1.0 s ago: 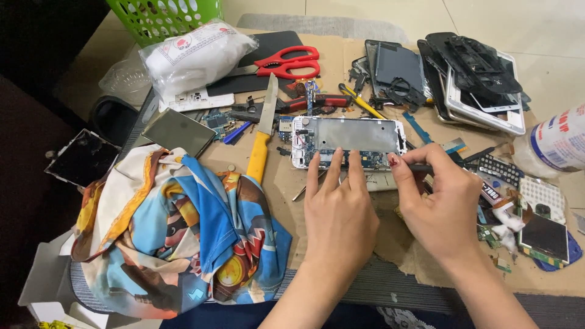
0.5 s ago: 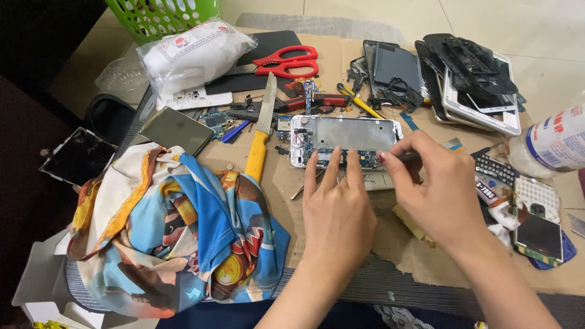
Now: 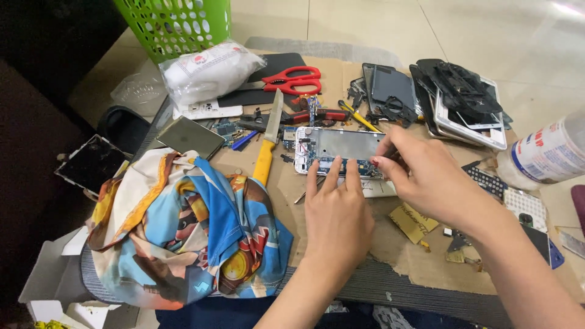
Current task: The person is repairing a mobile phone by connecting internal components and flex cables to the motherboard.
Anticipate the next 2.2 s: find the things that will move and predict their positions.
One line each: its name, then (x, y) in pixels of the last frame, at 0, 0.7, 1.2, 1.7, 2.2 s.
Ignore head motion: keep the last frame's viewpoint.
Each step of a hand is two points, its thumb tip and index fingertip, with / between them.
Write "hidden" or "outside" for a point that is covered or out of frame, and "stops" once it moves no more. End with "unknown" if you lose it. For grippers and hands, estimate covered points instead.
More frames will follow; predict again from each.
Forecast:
left hand: (358, 200)/(349, 161) (367, 192)/(363, 151) (377, 171)/(365, 139) (367, 171)/(364, 140) (369, 173)/(365, 147)
right hand: (382, 165)/(381, 159) (375, 156)/(385, 166) (376, 156)/(387, 168) (384, 169)/(378, 148) (386, 159)/(395, 158)

